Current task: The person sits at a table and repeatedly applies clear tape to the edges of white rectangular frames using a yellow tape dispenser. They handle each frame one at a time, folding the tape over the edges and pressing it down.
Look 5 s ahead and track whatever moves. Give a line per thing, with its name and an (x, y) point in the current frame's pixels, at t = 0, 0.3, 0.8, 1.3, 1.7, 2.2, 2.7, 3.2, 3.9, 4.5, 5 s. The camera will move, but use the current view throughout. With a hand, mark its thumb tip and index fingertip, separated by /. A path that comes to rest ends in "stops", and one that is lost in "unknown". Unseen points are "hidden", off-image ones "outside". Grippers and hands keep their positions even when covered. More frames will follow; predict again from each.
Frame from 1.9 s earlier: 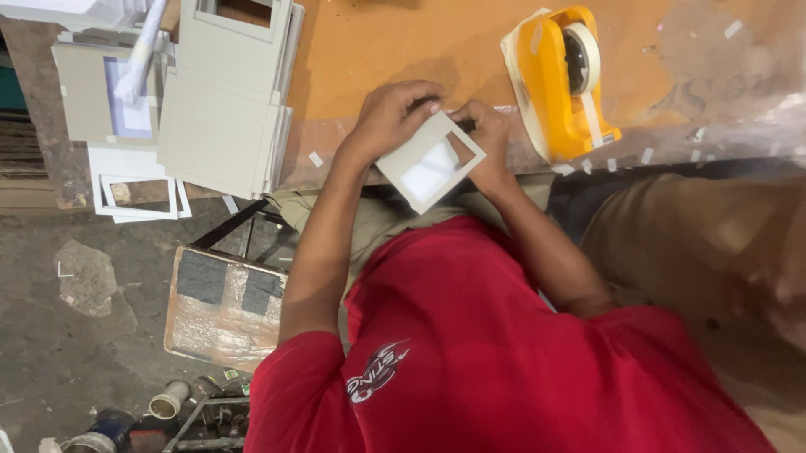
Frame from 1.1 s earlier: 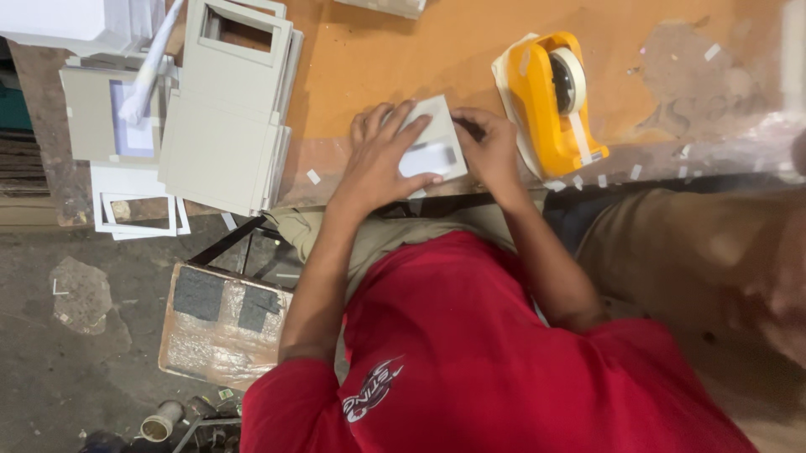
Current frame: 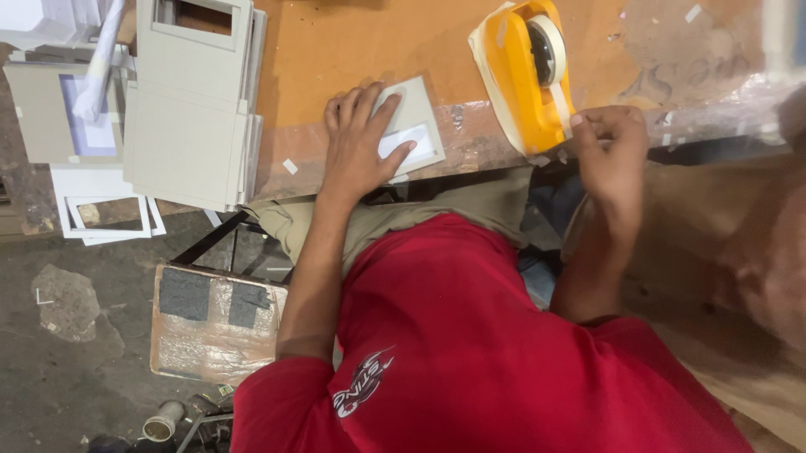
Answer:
left hand: (411, 147)/(395, 96) (411, 147)/(395, 98) (409, 147)/(395, 99) (407, 148)/(394, 102) (407, 148)/(393, 102) (406, 147)/(394, 101) (407, 146)/(395, 100) (408, 145)/(396, 99) (411, 137)/(400, 98) (444, 159)/(442, 159) (419, 168)/(415, 152)
right hand: (574, 120)/(580, 119) (579, 121)/(579, 124) (584, 140)/(606, 130) (576, 152)/(596, 161) (605, 150)/(598, 148) (585, 157)/(593, 156) (565, 127)/(629, 88) (570, 142)/(609, 111) (532, 162)/(592, 125) (446, 171)/(503, 106) (454, 165)/(500, 119)

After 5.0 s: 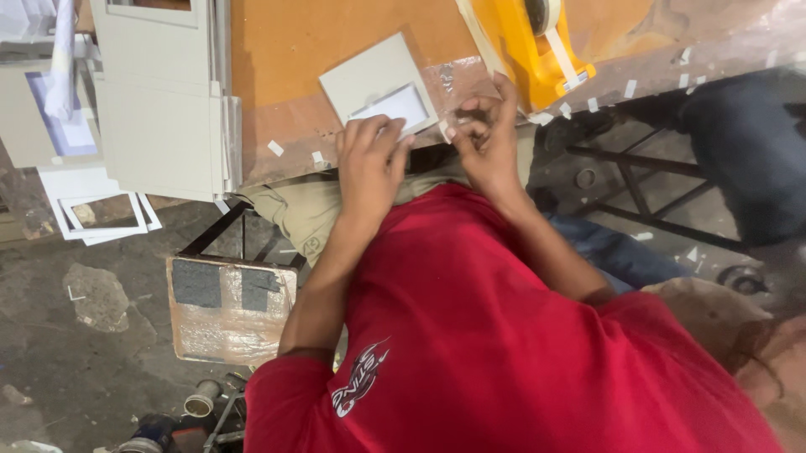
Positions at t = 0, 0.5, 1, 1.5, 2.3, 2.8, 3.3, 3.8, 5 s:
grey cardboard frame with window: (379, 93) (383, 91) (387, 73) (384, 71) (385, 71) (385, 71) (386, 72) (385, 71) (427, 102)
small piece of tape: (446, 131) (441, 123) (438, 110) (423, 112) (420, 109) (420, 115) (422, 113) (422, 110) (468, 118)
left hand: (410, 140)/(403, 122) (423, 133)/(418, 119) (409, 128)/(401, 113) (408, 125)/(404, 113) (414, 121)/(416, 107) (414, 119)/(411, 105) (408, 122)/(379, 37) (404, 125)/(380, 21) (439, 171)/(377, 48)
right hand: (452, 131)/(498, 74) (449, 125)/(497, 68) (445, 111)/(497, 54) (432, 107)/(485, 45) (431, 109)/(479, 45) (431, 115)/(478, 48) (430, 109)/(474, 41) (431, 107)/(481, 39) (446, 119)/(528, 53)

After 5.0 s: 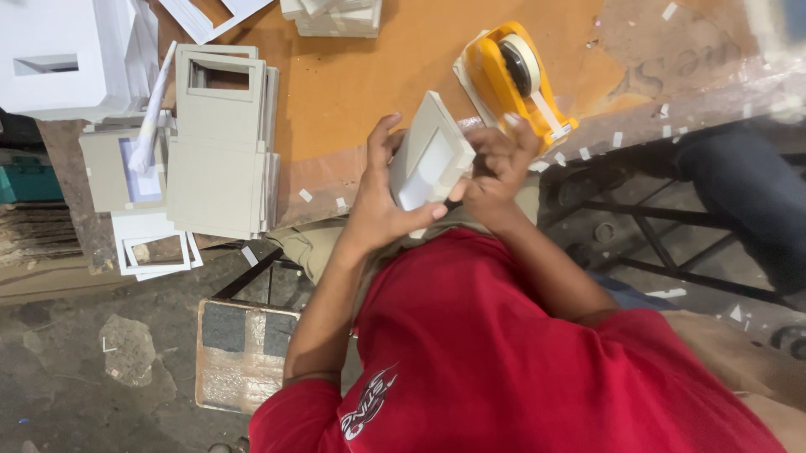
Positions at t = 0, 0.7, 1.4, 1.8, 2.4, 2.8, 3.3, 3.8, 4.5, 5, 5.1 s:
grey cardboard frame with window: (429, 154) (357, 134) (355, 132) (357, 130) (364, 133) (369, 152) (425, 171) (381, 136) (379, 133) stops
small piece of tape: (465, 169) hidden hidden hidden hidden hidden hidden (384, 102) stops
small piece of tape: hidden (405, 142) (394, 136) (393, 135) (398, 140) (417, 175) (441, 219) hidden hidden hidden hidden
small piece of tape: hidden hidden hidden hidden hidden hidden hidden hidden hidden (562, 146) (545, 150)
left hand: (441, 209)/(391, 117) (389, 152)/(371, 141) (392, 147)/(389, 153) (396, 151)/(388, 143) (401, 155)/(327, 112) (413, 188)/(318, 156) (429, 235)/(393, 156) (353, 146)/(321, 117) (397, 166)/(350, 127) stops
right hand: (447, 170)/(508, 118) (416, 144)/(415, 145) (398, 136)/(401, 142) (394, 132)/(402, 143) (400, 138)/(403, 143) (423, 176)/(431, 166) (456, 115)/(441, 116) (422, 180)/(425, 165) (555, 127)/(555, 127) (571, 146)/(576, 145) (591, 150)/(598, 149)

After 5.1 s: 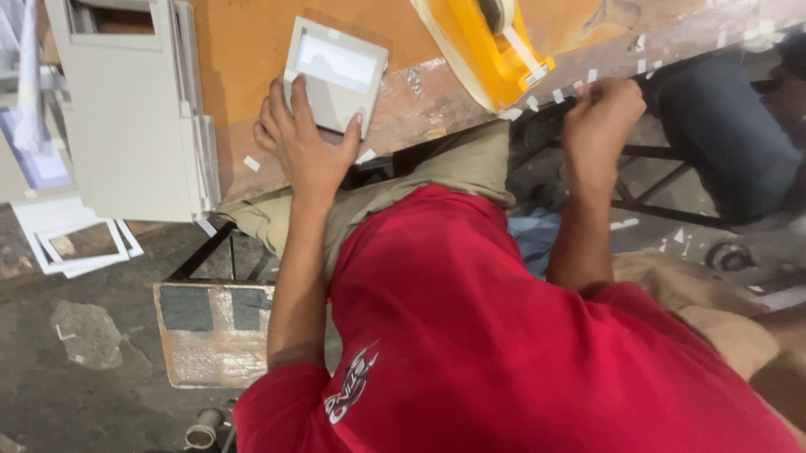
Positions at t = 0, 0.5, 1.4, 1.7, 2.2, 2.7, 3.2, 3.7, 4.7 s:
grey cardboard frame with window: (332, 77) (329, 81) (327, 80) (329, 85) (330, 81) (327, 96) (347, 112) (351, 109) (354, 79)
small piece of tape: (525, 92) (424, 124) (363, 106) (360, 108) (362, 108) (362, 116) (370, 149) (370, 150) (373, 49)
left hand: (357, 123)/(299, 80) (365, 127)/(298, 78) (363, 118)/(296, 80) (366, 122)/(298, 74) (366, 121)/(298, 77) (367, 124)/(276, 76) (378, 165)/(278, 107) (374, 165)/(290, 102) (387, 128)/(323, 64)
right hand: (573, 89)/(581, 88) (434, 128)/(459, 60) (362, 107)/(382, 67) (361, 108)/(383, 73) (373, 105)/(389, 79) (372, 113)/(395, 74) (382, 147)/(392, 79) (411, 102)/(412, 72) (460, 114)/(465, 101)

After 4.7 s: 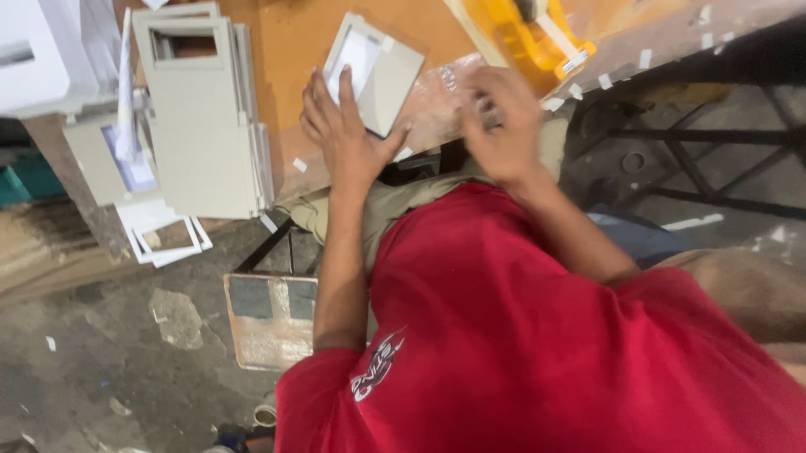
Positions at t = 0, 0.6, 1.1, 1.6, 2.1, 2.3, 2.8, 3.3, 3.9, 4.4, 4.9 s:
grey cardboard frame with window: (371, 76) (368, 75) (368, 72) (360, 73) (359, 75) (358, 76) (359, 78) (356, 83) (372, 99) (394, 79) outside
small piece of tape: (388, 44) (384, 44) (385, 41) (376, 45) (372, 50) (372, 50) (373, 51) (365, 54) (374, 61) (400, 37) hidden
small piece of tape: hidden hidden (641, 48) (424, 130) (390, 99) (391, 98) (384, 97) (389, 107) (398, 131) (425, 118) outside
left hand: (407, 120)/(341, 64) (399, 118)/(338, 68) (401, 119)/(340, 66) (395, 110)/(331, 54) (395, 110)/(329, 63) (393, 111)/(327, 62) (394, 113)/(331, 61) (388, 118)/(313, 71) (403, 148)/(317, 94) (428, 136)/(326, 73) outside
right hand: (473, 100)/(476, 85) (575, 40)/(578, 42) (637, 58)/(642, 58) (435, 132)/(459, 67) (399, 101)/(416, 58) (398, 99)/(414, 59) (389, 97)/(416, 64) (396, 109)/(398, 103) (404, 126)/(411, 103) (408, 115)/(412, 84) (413, 94)/(421, 88)

